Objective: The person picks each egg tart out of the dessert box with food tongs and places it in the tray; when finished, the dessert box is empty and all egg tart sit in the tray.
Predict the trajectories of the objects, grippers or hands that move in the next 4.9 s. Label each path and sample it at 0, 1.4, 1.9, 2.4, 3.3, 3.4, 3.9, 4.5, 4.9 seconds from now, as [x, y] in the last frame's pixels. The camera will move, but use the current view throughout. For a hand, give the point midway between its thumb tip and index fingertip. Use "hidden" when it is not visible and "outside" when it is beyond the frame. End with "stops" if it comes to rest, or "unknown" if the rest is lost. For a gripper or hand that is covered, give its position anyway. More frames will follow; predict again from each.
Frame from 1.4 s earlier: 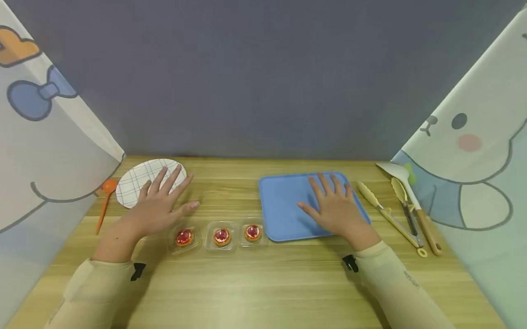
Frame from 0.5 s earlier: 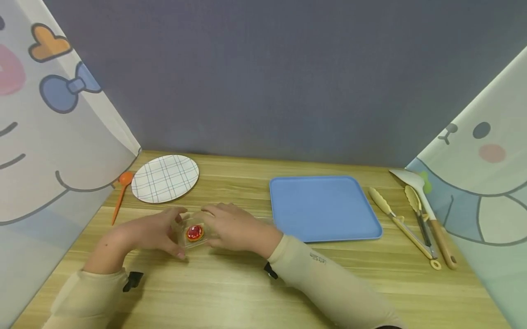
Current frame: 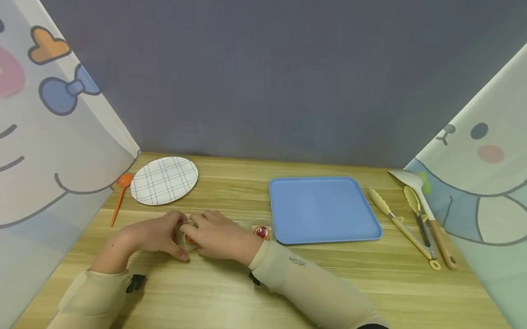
clear plastic dome lid: [190, 233] [193, 234] [192, 234] [191, 233] [189, 230] [189, 229] [189, 226] [168, 276] [174, 282]
right hand: [185, 245] [185, 240] [186, 241] [186, 239] [185, 236] [185, 236] [185, 232] [165, 274] [166, 279]

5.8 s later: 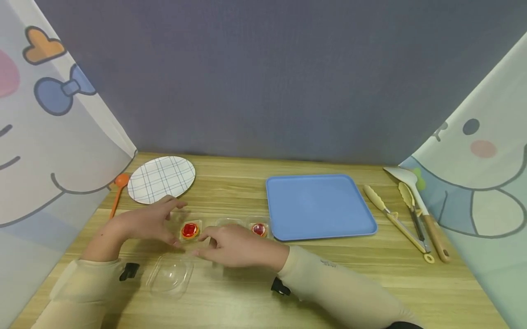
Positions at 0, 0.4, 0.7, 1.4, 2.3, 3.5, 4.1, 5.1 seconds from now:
clear plastic dome lid: [230, 227] [230, 227] [230, 227] [225, 227] [226, 224] [227, 217] [209, 264] [216, 268]
left hand: [180, 228] [199, 228] [211, 232] stops
right hand: [191, 255] [219, 232] [226, 237] [224, 233] [224, 229] [226, 218] [209, 261] [211, 256]

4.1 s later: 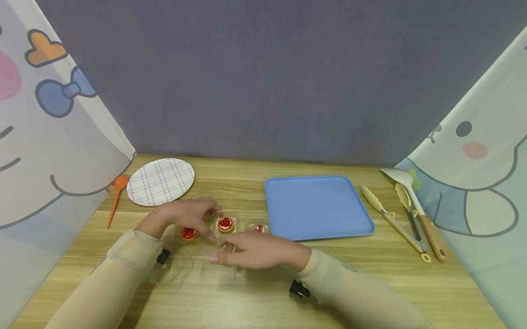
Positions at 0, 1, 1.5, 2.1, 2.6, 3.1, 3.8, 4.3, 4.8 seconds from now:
left hand: [214, 231] [213, 231] [214, 230] [224, 221] [243, 228] [249, 236] [247, 238] stops
right hand: [209, 261] [211, 256] [216, 255] [246, 225] [259, 229] [259, 235] [257, 236] [257, 237] [254, 228]

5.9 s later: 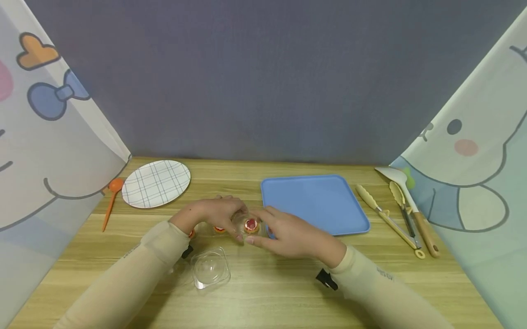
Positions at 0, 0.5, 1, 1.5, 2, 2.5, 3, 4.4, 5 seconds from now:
clear plastic dome lid: [249, 228] [248, 258] stops
yellow food tongs: [396, 218] [396, 218] [396, 218] [396, 218] [396, 218] [396, 218] [392, 213] hidden [392, 208]
left hand: [242, 231] [242, 231] [243, 232] [242, 231] [241, 230] [241, 230] [241, 230] [180, 230] [174, 237]
right hand: [246, 230] [242, 251] [246, 252] [260, 244] [318, 197] [399, 197] [404, 207] unknown

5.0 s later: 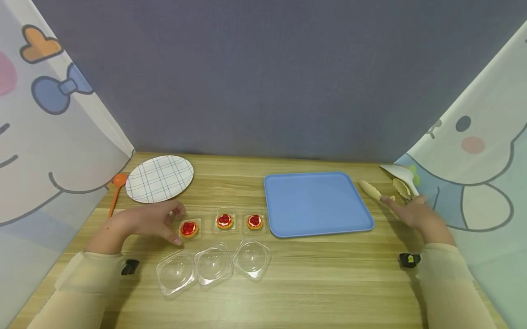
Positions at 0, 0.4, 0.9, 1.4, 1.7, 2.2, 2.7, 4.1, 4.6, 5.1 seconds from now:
yellow food tongs: [398, 207] [398, 200] [374, 186] [334, 183] [302, 187] [248, 200] [231, 206] [220, 212] stops
right hand: [414, 199] [414, 196] [385, 187] [336, 186] [303, 191] [251, 206] [230, 211] [214, 218] [214, 220] [220, 218]

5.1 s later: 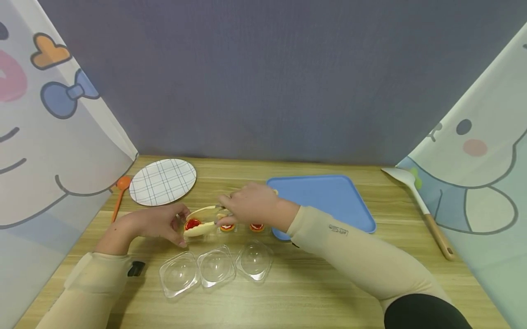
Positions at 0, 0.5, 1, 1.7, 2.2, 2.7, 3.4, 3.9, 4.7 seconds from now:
egg tart with red topping: [194, 225] [209, 213] [231, 203] [261, 193] [274, 186] [279, 187] stops
yellow food tongs: [226, 212] [241, 205] [263, 198] [294, 192] [303, 187] [306, 188] [307, 186] [299, 187] [268, 209]
left hand: [181, 238] [182, 238] [181, 238] [181, 238] [182, 238] [182, 238] [182, 237] [186, 225] [212, 225]
right hand: [223, 219] [246, 211] [266, 203] [293, 197] [305, 194] [309, 194] [310, 194] [303, 195] [270, 214]

